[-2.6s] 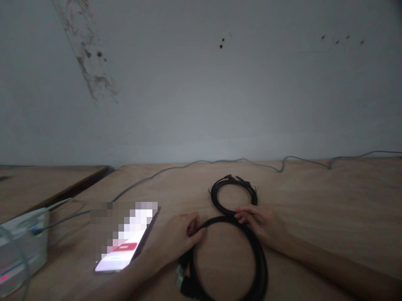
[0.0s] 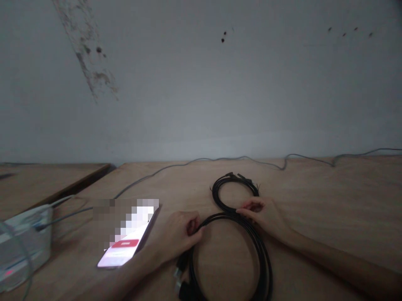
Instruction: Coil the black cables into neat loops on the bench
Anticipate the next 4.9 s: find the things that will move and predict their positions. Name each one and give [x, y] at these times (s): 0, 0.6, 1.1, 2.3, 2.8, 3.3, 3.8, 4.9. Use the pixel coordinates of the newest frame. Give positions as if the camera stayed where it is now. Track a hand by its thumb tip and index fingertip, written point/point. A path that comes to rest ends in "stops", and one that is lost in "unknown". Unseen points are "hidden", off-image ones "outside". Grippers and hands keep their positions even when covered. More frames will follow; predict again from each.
left hand: [204, 229]/[193, 235] [201, 228]/[191, 233] [198, 230]/[191, 234] [199, 232]/[191, 236] [200, 232]/[192, 236] [200, 234]/[192, 238] [199, 235]/[191, 238] [200, 237]/[194, 239]
right hand: [237, 209]/[239, 212] [237, 210]/[235, 216] [239, 214]/[236, 218] [240, 217]/[237, 219] [228, 212]/[226, 217] [230, 223]/[228, 223] [230, 218]/[230, 224] [234, 229]/[223, 221]

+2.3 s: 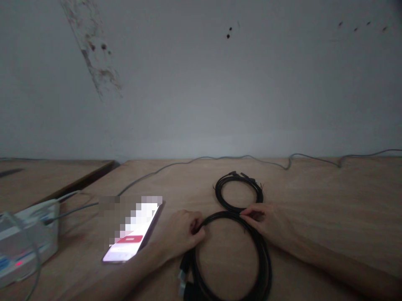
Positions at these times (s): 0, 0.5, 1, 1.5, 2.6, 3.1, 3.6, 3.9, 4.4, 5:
right hand: [243, 216]/[240, 218] [232, 211]/[230, 215] [234, 221]/[231, 221] [233, 217]/[233, 222] [237, 228]/[226, 219] [231, 226]/[226, 221] [232, 220]/[226, 215] [233, 219]/[226, 219] [232, 220]/[227, 220] [234, 220]/[230, 224]

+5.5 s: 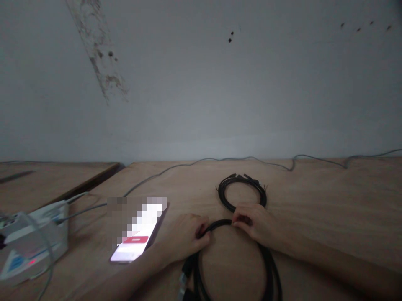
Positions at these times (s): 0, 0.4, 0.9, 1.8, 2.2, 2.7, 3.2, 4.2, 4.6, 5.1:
right hand: [238, 223]/[235, 226] [237, 221]/[236, 223] [236, 222]/[236, 222] [235, 223]/[238, 223] [238, 221]/[234, 221] [241, 223]/[238, 223] [237, 219]/[239, 222] [240, 223]/[238, 229] [240, 224]/[239, 230] [243, 222]/[239, 232]

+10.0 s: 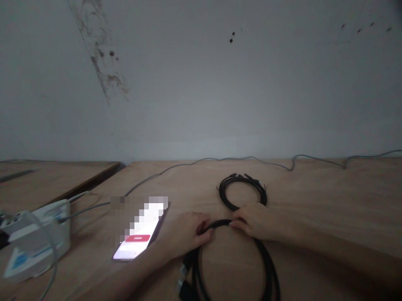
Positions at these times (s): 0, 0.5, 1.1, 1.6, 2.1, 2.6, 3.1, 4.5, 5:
right hand: [230, 223]/[238, 228] [233, 230]/[242, 240] [242, 237]/[240, 238] [242, 231]/[250, 235] unknown

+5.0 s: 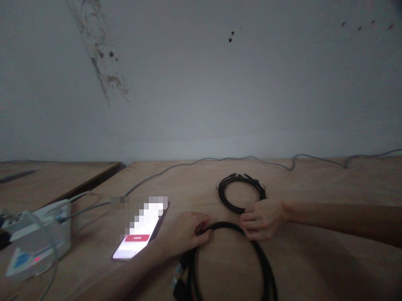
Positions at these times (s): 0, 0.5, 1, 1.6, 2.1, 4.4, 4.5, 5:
large thick black cable coil: [231, 267] [231, 267] [231, 266] [231, 267] [234, 264] [220, 259] stops
thin black twist tie: hidden hidden hidden hidden hidden [255, 219] [256, 214] [264, 214]
left hand: [210, 234]/[200, 235] [210, 234]/[200, 235] [210, 234]/[201, 235] [209, 234]/[201, 235] [205, 235]/[199, 236] [202, 221]/[200, 223] [201, 220]/[199, 223] [199, 221]/[203, 215]
right hand: [249, 236]/[250, 241] [240, 217]/[251, 228] [242, 225]/[246, 235] [240, 227]/[243, 235] [238, 224]/[237, 230] [265, 220]/[259, 225] [266, 218]/[257, 220] [262, 207]/[261, 203]

